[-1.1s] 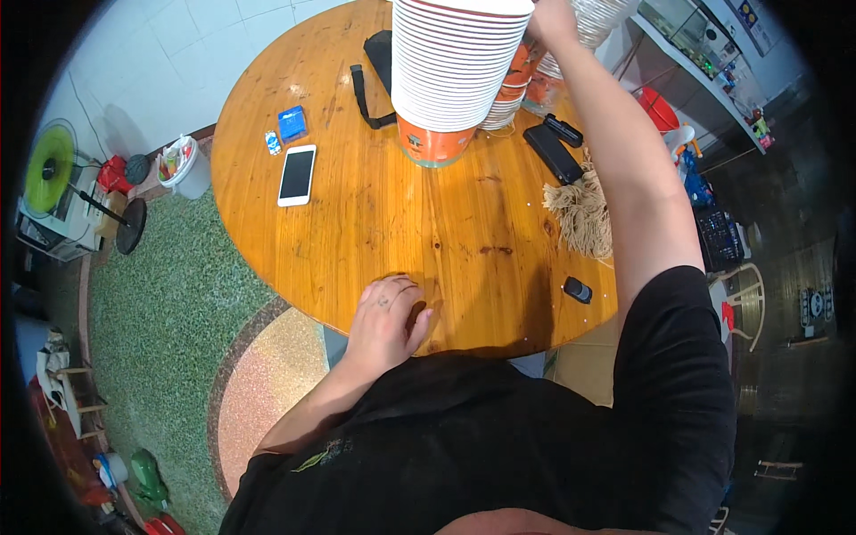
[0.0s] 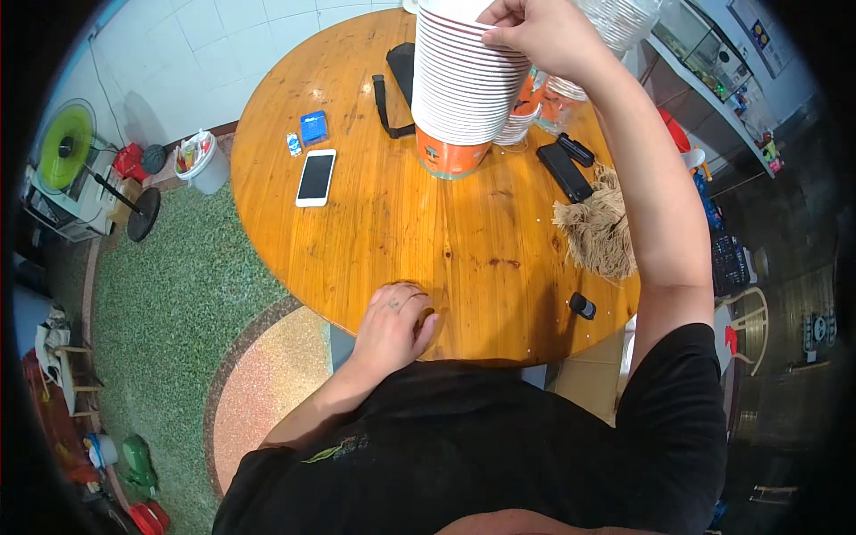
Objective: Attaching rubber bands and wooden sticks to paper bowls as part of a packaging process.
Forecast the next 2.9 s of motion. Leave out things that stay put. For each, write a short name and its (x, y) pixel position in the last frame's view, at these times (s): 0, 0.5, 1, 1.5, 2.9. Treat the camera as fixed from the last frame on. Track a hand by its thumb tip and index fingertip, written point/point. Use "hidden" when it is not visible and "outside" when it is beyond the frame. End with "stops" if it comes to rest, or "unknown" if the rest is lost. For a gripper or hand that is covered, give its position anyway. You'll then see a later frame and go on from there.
orange paper bowl with white interior: (465, 12) (481, 9) (564, 180) (507, 252) (474, 255)
left hand: (431, 316)/(426, 303) (433, 316)/(427, 305) (414, 350)/(463, 332) (355, 505)/(565, 526) (444, 316)/(454, 295)
right hand: (494, 35)/(493, 28) outside (635, 240)/(653, 260) (520, 315)/(523, 325) (517, 295)/(541, 238)

